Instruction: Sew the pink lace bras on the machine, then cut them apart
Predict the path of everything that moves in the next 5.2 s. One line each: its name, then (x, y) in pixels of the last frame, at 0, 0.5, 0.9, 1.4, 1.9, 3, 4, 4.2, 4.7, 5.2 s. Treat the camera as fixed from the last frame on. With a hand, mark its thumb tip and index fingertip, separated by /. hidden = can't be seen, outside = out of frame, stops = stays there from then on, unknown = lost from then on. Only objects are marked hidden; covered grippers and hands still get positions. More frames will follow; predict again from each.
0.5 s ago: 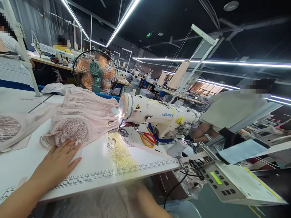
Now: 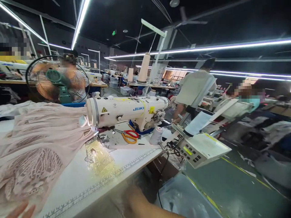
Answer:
pink lace bra: hidden (114, 212) (68, 212) (45, 195) (39, 175) (44, 163) (46, 162) (41, 162) stops
right hand: (127, 213)/(125, 203) outside (115, 169)/(118, 174) (98, 150)/(96, 152) (112, 167)/(109, 163) (98, 170)/(97, 157) (102, 166)/(99, 166) stops

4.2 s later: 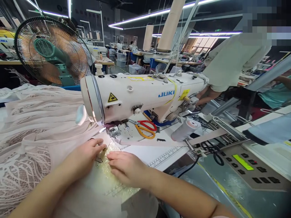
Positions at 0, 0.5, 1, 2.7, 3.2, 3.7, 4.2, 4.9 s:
pink lace bra: (30, 173) (30, 171) (31, 173) (47, 214) (72, 197) outside outside outside
left hand: (92, 151)/(106, 147) (89, 151)/(105, 148) (90, 146)/(102, 142) unknown
right hand: (112, 171)/(108, 169) (112, 171)/(108, 172) (112, 170)/(108, 171) (117, 152)/(113, 153) (100, 175)/(100, 160) (99, 169)/(99, 156) (99, 170)/(99, 157) (101, 171)/(98, 158)

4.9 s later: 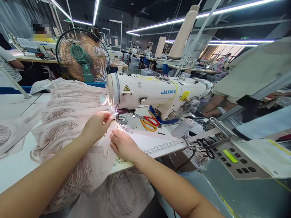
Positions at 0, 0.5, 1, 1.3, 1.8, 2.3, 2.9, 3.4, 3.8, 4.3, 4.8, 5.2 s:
pink lace bra: (84, 170) (83, 171) (75, 151) (75, 146) (82, 140) (81, 139) (81, 135) (82, 134) (83, 136) (81, 137) (78, 130) (80, 133)
left hand: (111, 120)/(112, 121) (108, 143)/(114, 135) (108, 146)/(113, 142) (111, 141)/(113, 140) (113, 133)/(115, 128) (113, 132)/(116, 128) (113, 134)/(117, 127) (113, 133)/(117, 126) (112, 130)/(116, 124) (109, 141)/(118, 138) (110, 130)/(117, 129) (108, 127)/(116, 127)
right hand: (111, 145)/(109, 136) (112, 146)/(109, 136) (113, 146)/(111, 135) (117, 151)/(115, 141) (120, 153)/(119, 142) (120, 151)/(118, 139) (122, 153)/(119, 141) (121, 152)/(119, 139) (118, 149)/(118, 136) (116, 147)/(117, 134) (113, 143)/(115, 131) (113, 143)/(115, 131)

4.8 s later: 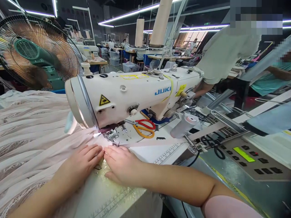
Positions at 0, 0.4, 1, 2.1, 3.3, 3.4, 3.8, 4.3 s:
pink lace bra: (39, 182) (43, 183) (32, 191) outside (1, 210) outside (1, 212) (6, 208)
left hand: (95, 159)/(105, 153) (93, 153)/(103, 148) (90, 146)/(98, 143) (74, 153)/(76, 160) (39, 208)/(47, 183) (36, 210)/(47, 184) (37, 209)/(47, 183) (40, 204)/(49, 179)
right hand: (103, 176)/(104, 155) (104, 176)/(104, 156) (105, 177)/(103, 158) (114, 183)/(107, 170) (142, 208)/(135, 198) (140, 196)/(136, 191) (140, 194)/(138, 193) (144, 196)/(137, 190)

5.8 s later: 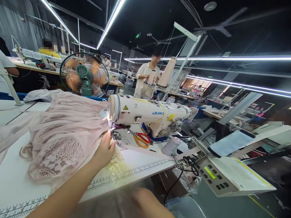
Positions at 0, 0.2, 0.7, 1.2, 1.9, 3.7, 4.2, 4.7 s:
pink lace bra: hidden hidden hidden hidden hidden outside (75, 164) (71, 150)
right hand: (127, 205)/(127, 198) (127, 207)/(127, 200) (127, 209)/(126, 202) (127, 211)/(126, 202) (127, 212)/(126, 206) outside (125, 159)/(123, 162) (112, 145)/(111, 148)

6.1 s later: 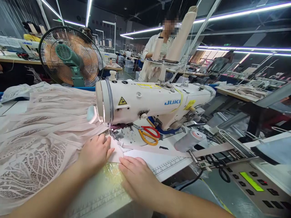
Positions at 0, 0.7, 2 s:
left hand: (111, 147)/(109, 138) (105, 154)/(107, 159) unknown
right hand: (122, 181)/(118, 167) (110, 179)/(110, 160) (113, 179)/(109, 165)

